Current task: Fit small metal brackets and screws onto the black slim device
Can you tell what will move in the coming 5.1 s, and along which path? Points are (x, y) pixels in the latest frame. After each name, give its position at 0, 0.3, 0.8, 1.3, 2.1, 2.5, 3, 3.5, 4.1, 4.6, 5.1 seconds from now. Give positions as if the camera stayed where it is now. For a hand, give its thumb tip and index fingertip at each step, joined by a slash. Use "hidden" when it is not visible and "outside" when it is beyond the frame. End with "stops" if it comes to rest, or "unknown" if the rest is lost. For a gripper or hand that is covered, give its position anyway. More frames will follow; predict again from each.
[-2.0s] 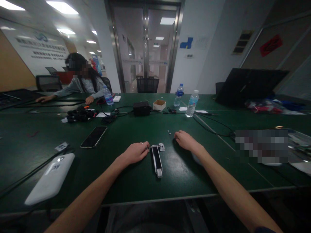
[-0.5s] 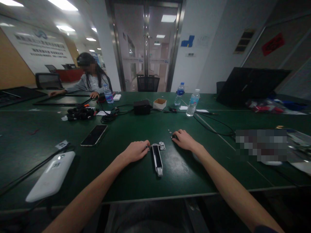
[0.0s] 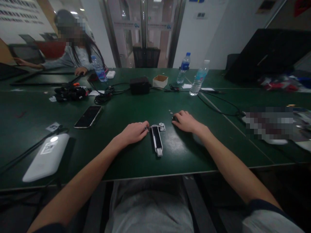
right hand: (172, 121)/(173, 116) (169, 122)/(167, 120) (171, 115)/(170, 109) (168, 114)/(167, 110) (158, 120)/(155, 120) (154, 124)/(152, 124) (157, 125)/(157, 124) (161, 128)/(159, 127) stops

